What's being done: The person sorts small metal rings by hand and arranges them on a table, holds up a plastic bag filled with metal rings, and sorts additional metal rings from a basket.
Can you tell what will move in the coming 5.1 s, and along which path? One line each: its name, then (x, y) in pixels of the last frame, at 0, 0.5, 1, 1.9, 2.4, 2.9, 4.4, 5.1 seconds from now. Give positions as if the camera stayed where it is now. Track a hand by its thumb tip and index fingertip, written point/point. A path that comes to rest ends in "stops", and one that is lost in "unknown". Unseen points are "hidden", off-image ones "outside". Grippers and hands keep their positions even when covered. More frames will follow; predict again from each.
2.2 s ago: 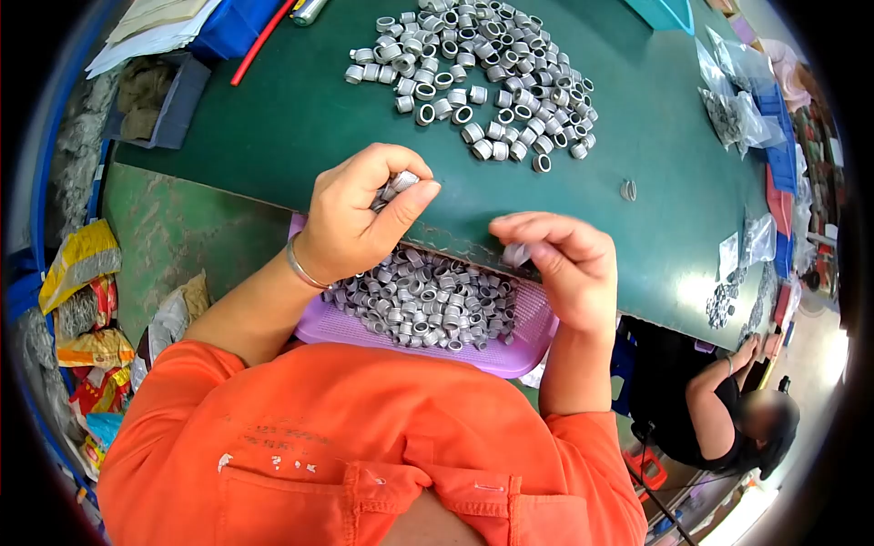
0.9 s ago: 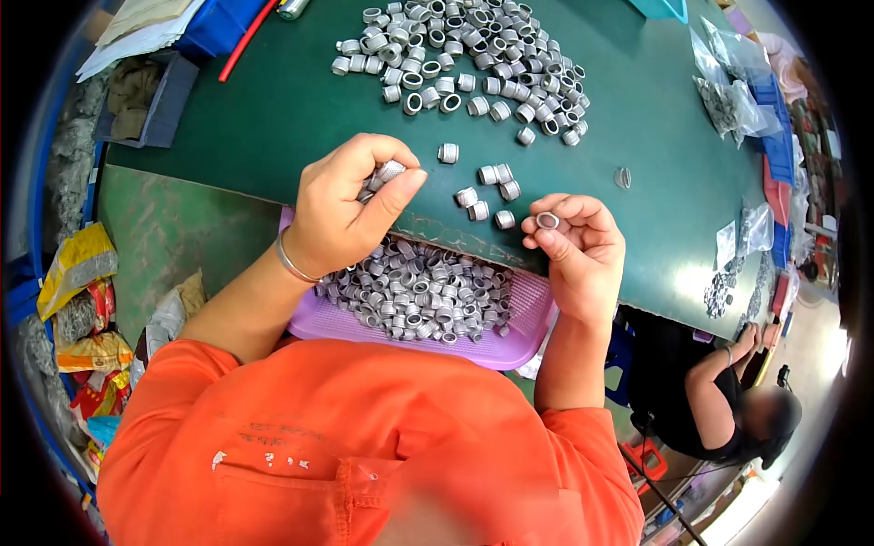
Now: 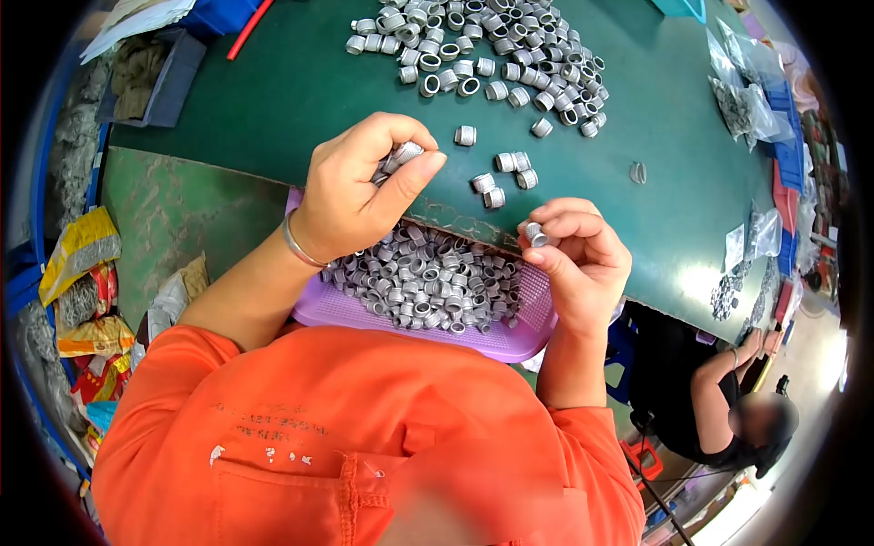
handful of metal rings: (399, 160) (402, 160) (401, 160) (349, 132) (368, 137) (372, 139) (432, 205) (350, 122)
small metal ring: (493, 198) (512, 211) hidden hidden hidden hidden hidden hidden
small metal ring: (482, 183) (482, 183) (482, 183) (465, 199) hidden hidden hidden hidden
small metal ring: (520, 161) (520, 161) (520, 161) (520, 161) (520, 161) (520, 161) (478, 218) hidden
small metal ring: (505, 162) (505, 162) (505, 162) (505, 162) (505, 162) (505, 162) (505, 162) (522, 173)
left hand: (435, 159)/(425, 146) (436, 155)/(426, 142) (434, 160)/(426, 146) (381, 119)/(386, 113) (400, 126)/(399, 121) (404, 129)/(401, 121) (466, 202)/(476, 218) (359, 74)/(373, 87)
right hand: (524, 250)/(544, 228) (505, 221)/(520, 198) (520, 229)/(498, 213) (482, 194)/(462, 178) (533, 185)/(543, 164) (516, 235)/(508, 226) (467, 224)/(497, 209) (529, 173)/(527, 152)

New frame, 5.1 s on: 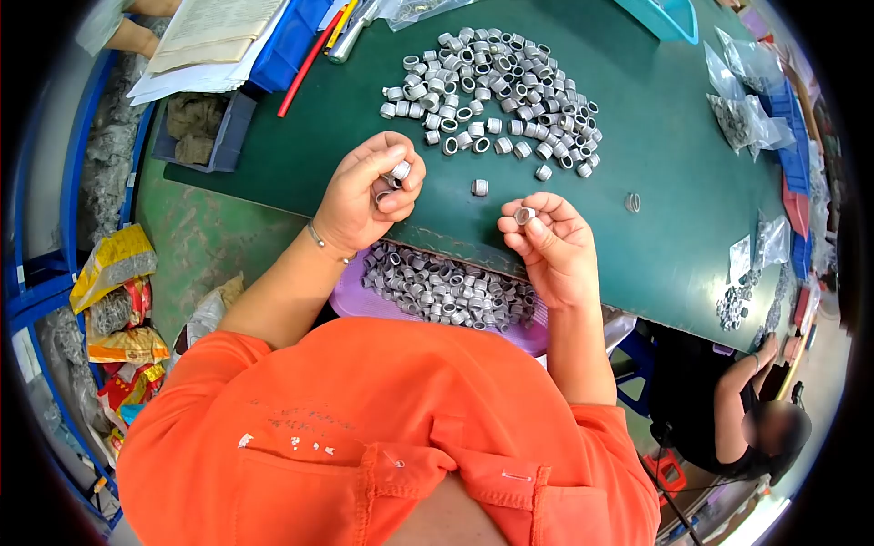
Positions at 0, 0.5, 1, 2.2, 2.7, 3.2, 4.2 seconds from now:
handful of metal rings: (391, 183) (390, 181) (389, 179) (375, 172) (376, 172) (378, 173) (384, 177)
small metal ring: (544, 172) (544, 173) (535, 205) hidden hidden hidden hidden
small metal ring: hidden hidden hidden hidden hidden (532, 191) (537, 220)
right hand: (529, 217)/(527, 199) (538, 187)/(546, 168) (545, 207)/(533, 188) (475, 218)/(448, 205) (439, 189)/(425, 160) (539, 208)/(537, 195) (543, 230)/(552, 210)

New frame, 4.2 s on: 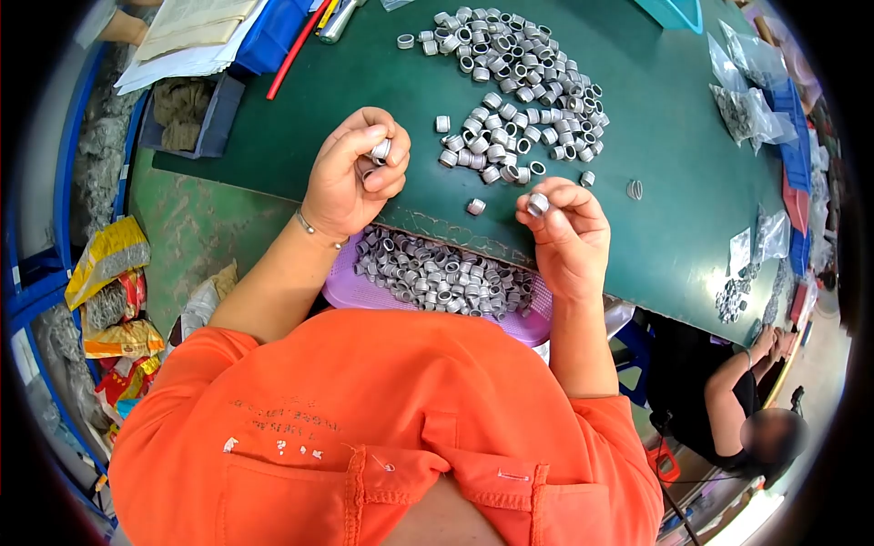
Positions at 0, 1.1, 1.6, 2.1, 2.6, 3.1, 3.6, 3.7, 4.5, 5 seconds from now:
handful of metal rings: (376, 157) (375, 156) (376, 157) (377, 157) (392, 174) (401, 178) (397, 176) stops
small metal ring: (475, 206) (507, 222) hidden hidden hidden hidden hidden hidden hidden hidden
small metal ring: (509, 173) (509, 173) (507, 176) (515, 228) hidden hidden hidden hidden hidden hidden
small metal ring: hidden hidden hidden hidden hidden (522, 176) (532, 200) (538, 205) hidden hidden
left hand: (375, 125)/(391, 130) (374, 126)/(391, 128) (374, 127)/(388, 131) (376, 126)/(391, 130) (393, 139)/(413, 151) (421, 138)/(431, 151) (409, 135)/(425, 144) stops
right hand: (544, 215)/(554, 193) (510, 234)/(524, 208) (513, 187)/(523, 175) (517, 235)/(521, 220) (507, 202)/(513, 181) (540, 180)/(545, 167) (541, 202)/(538, 184) (545, 203)/(540, 189) (537, 232)/(534, 226) (478, 303)/(483, 285)

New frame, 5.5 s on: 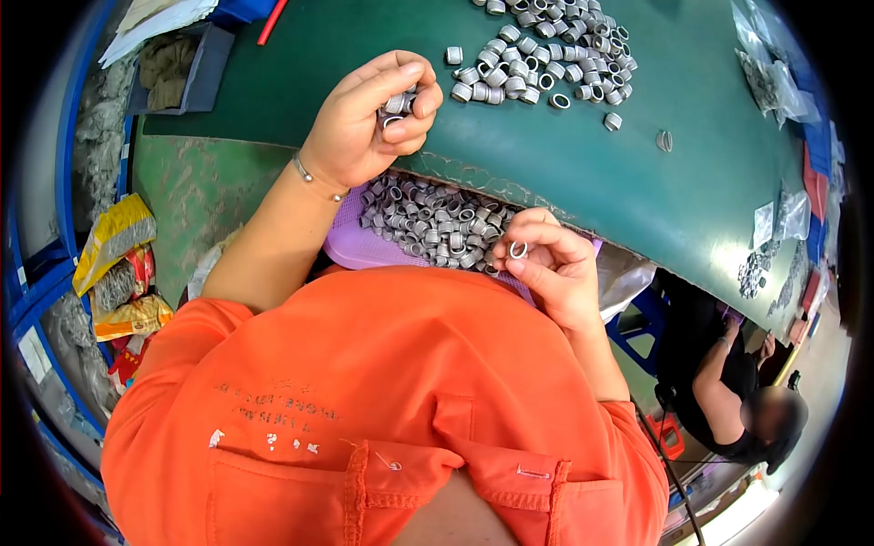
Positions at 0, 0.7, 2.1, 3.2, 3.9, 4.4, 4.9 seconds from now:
handful of metal rings: (397, 108) (397, 109) (399, 111) (416, 95) (403, 93) (405, 98) (421, 130)
small metal ring: (613, 121) (613, 121) (613, 121) (597, 148) hidden hidden hidden
left hand: (409, 65)/(428, 75) (408, 65)/(431, 75) (412, 68)/(428, 77) (433, 94)/(441, 88) (422, 84)/(431, 84) (424, 84)/(434, 82) unknown
right hand: (510, 264)/(517, 221) (525, 245)/(513, 227) (555, 178)/(556, 162) (617, 151)/(598, 139) (515, 116)/(495, 82) (595, 155)/(602, 134) (541, 150)/(550, 131)

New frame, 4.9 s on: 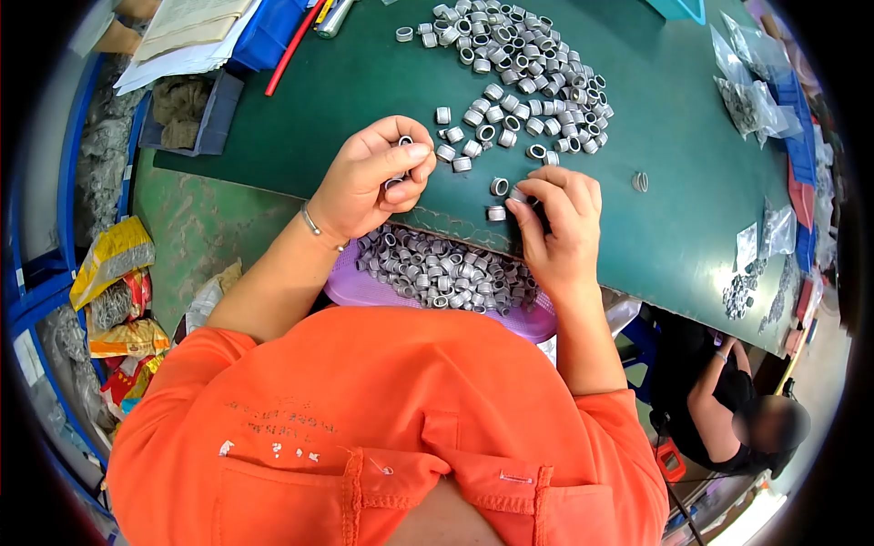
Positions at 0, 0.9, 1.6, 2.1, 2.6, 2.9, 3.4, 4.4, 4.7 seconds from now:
handful of metal rings: (413, 189) (439, 246) (405, 183) (406, 184) (405, 183) (405, 184) (409, 188) (416, 196) (400, 176)
small metal ring: (519, 194) (492, 249) hidden hidden hidden hidden hidden hidden hidden
small metal ring: (551, 201) (551, 201) (550, 217) (548, 236) (512, 266) hidden hidden hidden hidden
small metal ring: hidden hidden hidden (550, 203) (550, 203) (553, 207) (569, 220) hidden hidden
small metal ring: hidden (539, 184) (539, 184) (539, 184) (539, 184) (539, 184) (539, 184) (540, 188) (548, 201)
right hand: (521, 201)/(528, 185) (501, 256)/(522, 242) (553, 228)/(554, 201) (553, 248)/(554, 224) (532, 270)/(535, 261) (543, 215)/(557, 194) (583, 224)/(565, 205) (535, 192)/(544, 177) (550, 210)/(549, 186)

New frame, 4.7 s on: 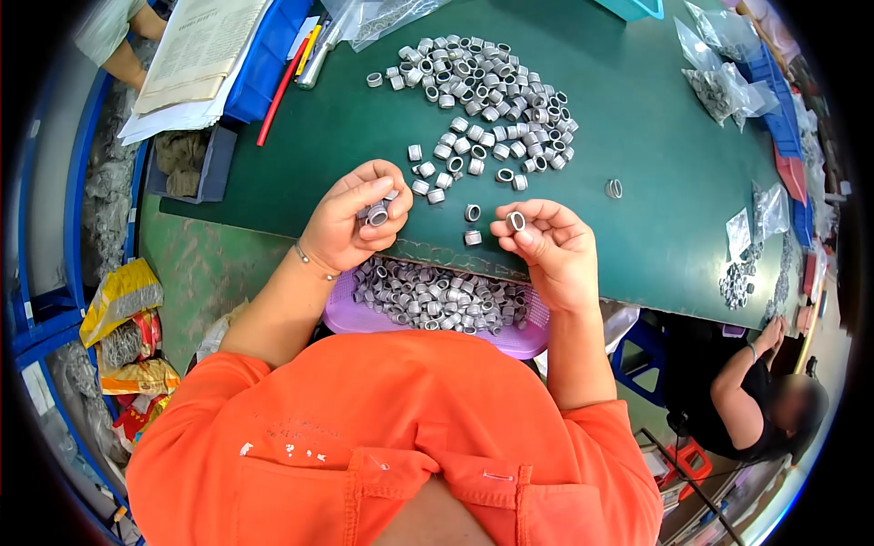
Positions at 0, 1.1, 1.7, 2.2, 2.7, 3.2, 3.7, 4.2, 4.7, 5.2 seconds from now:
handful of metal rings: (377, 212) (378, 210) (377, 209) (374, 211) (376, 212) (449, 236) (444, 227) (443, 237) (439, 235) (435, 235)
small metal ring: (472, 213) (503, 215) hidden hidden hidden hidden hidden hidden hidden hidden
small metal ring: (472, 238) (472, 238) (458, 236) (492, 228) (510, 247) (479, 241) (470, 229) (470, 243) (469, 236) (471, 233)
small metal ring: hidden hidden hidden (468, 270) (468, 270) (475, 260) (481, 250) (494, 233) stops
left hand: (382, 174)/(394, 185) (383, 177)/(396, 182) (384, 175)/(397, 180) (382, 176)/(395, 181) (384, 179)/(399, 183) (480, 258)/(481, 236) (473, 239)/(466, 226) (467, 255)/(462, 238) (470, 249)/(466, 235) (457, 243)/(462, 220)
right hand: (518, 228)/(516, 205) (511, 216)/(497, 201) (467, 249)/(466, 223) (506, 223)/(493, 217) (519, 258)/(514, 234) (502, 235)/(496, 230) (483, 256)/(483, 240) (508, 231)/(495, 221) (505, 229)/(492, 221) (480, 245)/(483, 211)

